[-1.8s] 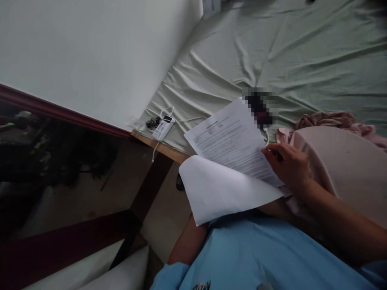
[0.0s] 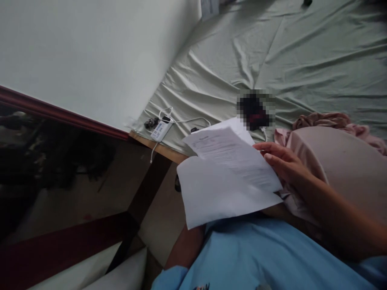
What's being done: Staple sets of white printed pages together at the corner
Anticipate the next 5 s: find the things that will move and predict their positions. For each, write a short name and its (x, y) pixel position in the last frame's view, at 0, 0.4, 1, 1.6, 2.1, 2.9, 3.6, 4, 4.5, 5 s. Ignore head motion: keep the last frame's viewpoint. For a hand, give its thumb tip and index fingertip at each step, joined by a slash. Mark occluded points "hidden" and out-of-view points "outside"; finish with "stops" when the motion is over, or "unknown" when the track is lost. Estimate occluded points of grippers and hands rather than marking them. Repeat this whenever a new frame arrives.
stack of white printed pages: (230, 168) (225, 186) (238, 171) (246, 172) (244, 176) (234, 186) (231, 179) (231, 183) (232, 188) (227, 161)
right hand: (263, 155)/(254, 149) (270, 150)/(261, 144) unknown

